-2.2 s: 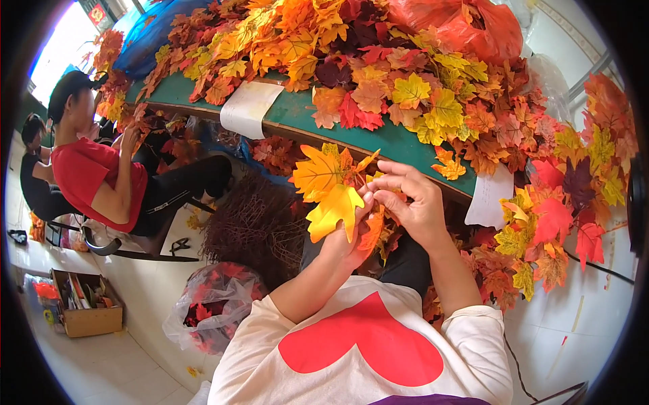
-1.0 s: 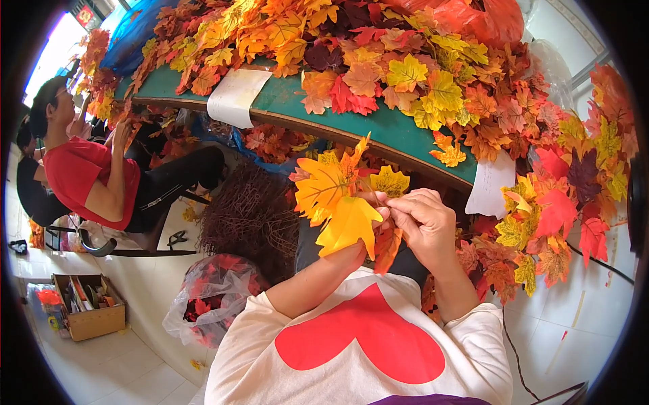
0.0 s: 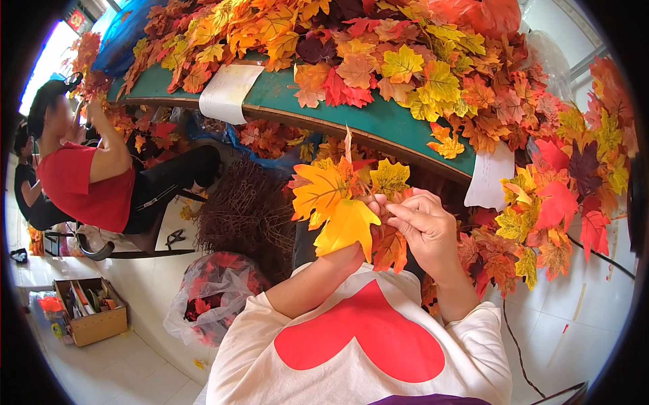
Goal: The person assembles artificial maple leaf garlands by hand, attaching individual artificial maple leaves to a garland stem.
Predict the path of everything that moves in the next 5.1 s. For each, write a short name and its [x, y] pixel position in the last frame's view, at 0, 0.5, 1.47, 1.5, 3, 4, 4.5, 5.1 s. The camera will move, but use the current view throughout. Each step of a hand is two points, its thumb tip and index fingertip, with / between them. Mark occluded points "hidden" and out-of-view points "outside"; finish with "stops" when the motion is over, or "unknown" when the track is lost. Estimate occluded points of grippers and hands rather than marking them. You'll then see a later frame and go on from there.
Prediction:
garland stem with maple leaves: [350, 200] [352, 202] [358, 199] [361, 198] [363, 187] [344, 172] [335, 173] [347, 174]
red and maroon maple leaf sprig: hidden hidden hidden hidden hidden [390, 25] [390, 25] outside
left hand: [371, 206]/[375, 199] [374, 216]/[376, 207] [370, 221]/[372, 196] [381, 228]/[377, 196] [361, 209]/[377, 209] [338, 193]/[341, 184] [331, 188]/[331, 184] [341, 192]/[341, 187]
right hand: [393, 220]/[391, 207] [394, 219]/[396, 210] [392, 210]/[393, 209] [393, 209]/[394, 207] [388, 187]/[382, 181] [390, 159]/[377, 135] [380, 84]/[377, 69] outside

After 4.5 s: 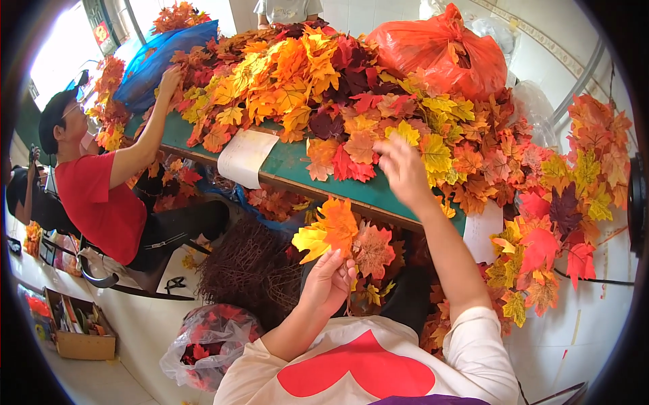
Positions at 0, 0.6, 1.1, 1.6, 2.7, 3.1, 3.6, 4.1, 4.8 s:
garland stem with maple leaves: [343, 241] [353, 242] [356, 243] [349, 245] [370, 233] [371, 235] [372, 234] [381, 237] [390, 238]
red and maroon maple leaf sprig: [391, 104] [399, 47] [391, 156] [388, 155] hidden hidden hidden hidden [408, 289]
left hand: [339, 254]/[339, 251] [348, 258]/[348, 254] [352, 256]/[352, 251] [346, 258]/[347, 251] [376, 251]/[376, 244] [377, 254]/[377, 246] [383, 259]/[383, 252] [381, 266]/[385, 265] [381, 261]/[389, 251]
right hand: [383, 161]/[381, 147] [414, 78]/[410, 66] [416, 154]/[408, 153] [382, 138]/[379, 129] [395, 262]/[403, 256] [395, 264]/[404, 258] [399, 264]/[404, 259] [390, 274]/[392, 268] [396, 269]/[392, 267]

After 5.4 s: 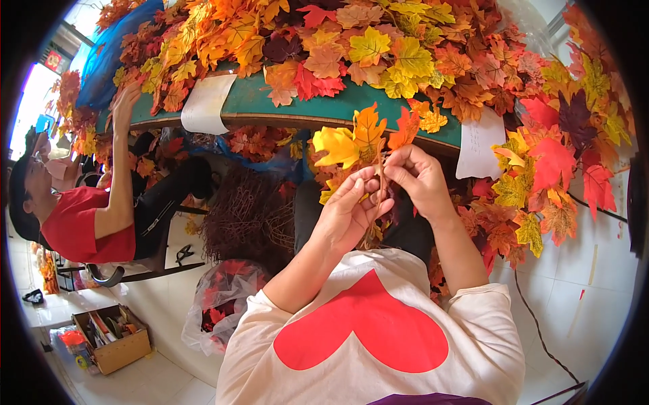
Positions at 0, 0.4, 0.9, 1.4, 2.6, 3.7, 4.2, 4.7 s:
garland stem with maple leaves: [367, 150] [358, 151] [342, 154] [335, 155] [335, 155] [331, 143] [331, 147] [335, 148]
red and maroon maple leaf sprig: [396, 202] [394, 188] [378, 170] [362, 152] [363, 157] [370, 129] [373, 136] [379, 136]
left hand: [363, 181]/[372, 170] [370, 197]/[379, 189] [353, 188]/[359, 180] [351, 187]/[350, 182] [332, 187]/[330, 183] [342, 176]/[342, 175] [339, 180]/[343, 174] [343, 184]/[345, 178]
right hand: [389, 168]/[391, 165] [383, 163]/[382, 159] [376, 177]/[375, 161] [461, 84]/[457, 80] [474, 27]/[473, 26] [357, 205]/[365, 195] [364, 195]/[372, 186] [365, 198]/[373, 189]

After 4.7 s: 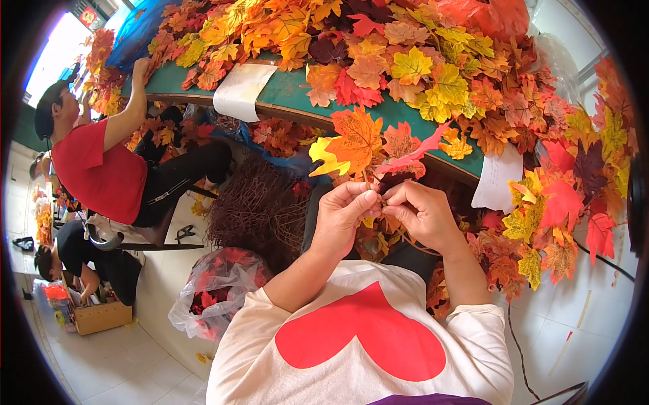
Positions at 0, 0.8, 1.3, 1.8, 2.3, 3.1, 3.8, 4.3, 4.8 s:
garland stem with maple leaves: [367, 157] [376, 157] [373, 157] [385, 159] [371, 160] [365, 161] [360, 162] stops
red and maroon maple leaf sprig: [411, 154] [426, 170] [423, 157] [430, 156] [407, 148] [397, 144] [388, 141] [385, 142] [392, 142]
yellow speckled maple leaf sprig: [412, 66] [412, 66] [412, 66] [412, 66] [412, 66] [412, 66] [418, 59] [476, 70] [438, 47]
left hand: [368, 193]/[371, 188] [374, 195]/[378, 193] [375, 191]/[378, 186] [379, 202]/[383, 200] [367, 197]/[374, 191] unknown
right hand: [387, 210]/[396, 202] [391, 201]/[394, 193] [385, 191]/[387, 176] [396, 184]/[399, 179] [400, 170]/[397, 166] [429, 84]/[433, 80] [444, 64]/[446, 67] [488, 50]/[487, 50] [462, 49]/[463, 49]

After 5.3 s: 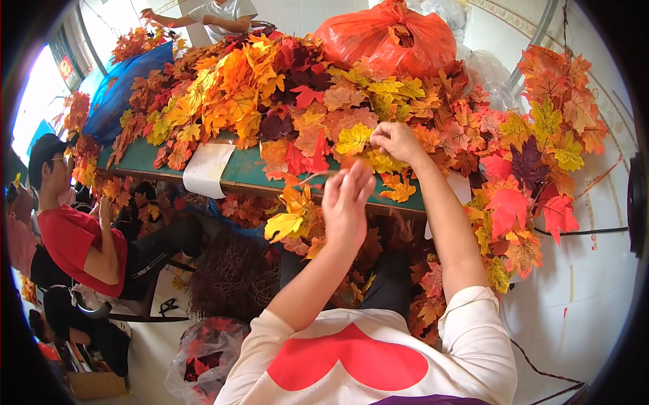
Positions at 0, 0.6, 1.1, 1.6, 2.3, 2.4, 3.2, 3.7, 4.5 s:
garland stem with maple leaves: [304, 202] [321, 189] [305, 202] [306, 214] [301, 218] [301, 218] [307, 215] [313, 213] [323, 216]
yellow speckled maple leaf sprig: [355, 139] [355, 99] [385, 226] [382, 253] [369, 260] [369, 260] [385, 246] [389, 224] [379, 222]
left hand: [346, 177]/[346, 172] [363, 163]/[365, 163] [344, 195]/[344, 193] [347, 219]/[348, 215] [344, 223]/[345, 225] [343, 223]/[343, 225] [350, 222]/[354, 220] [364, 230]/[371, 226] [373, 242]/[375, 241]
right hand: [373, 137]/[375, 138] [384, 107]/[385, 109] [376, 192]/[379, 191] [372, 226]/[374, 221] [364, 230]/[368, 225] [364, 230]/[367, 225] [367, 217]/[368, 214] [363, 201]/[364, 203] [359, 198]/[357, 200]

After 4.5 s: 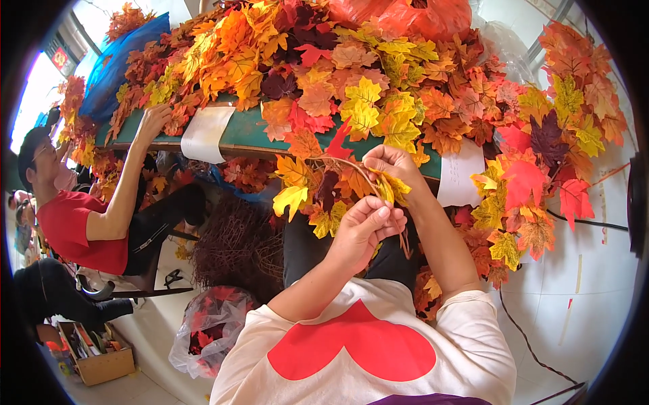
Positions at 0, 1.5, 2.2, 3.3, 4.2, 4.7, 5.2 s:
garland stem with maple leaves: [330, 177] [299, 185] [303, 188] [306, 190] [313, 189] stops
yellow speckled maple leaf sprig: [390, 186] [343, 181] [321, 167] [330, 171] [340, 176] [334, 170] [336, 169]
red-orange maple leaf sprig: hidden [446, 103] [379, 237] [372, 254] [365, 255] [360, 252] [376, 231]
left hand: [384, 208]/[386, 206] [335, 198]/[335, 196] [340, 201]/[339, 199] [344, 219]/[346, 207] [350, 226]/[352, 213] [337, 221]/[346, 212] [346, 216]/[346, 215]
right hand: [369, 159]/[367, 161] [457, 107]/[463, 106] [367, 211]/[360, 197] [365, 227]/[362, 218] [361, 229]/[361, 221] [350, 227]/[348, 227] [358, 204]/[349, 204]

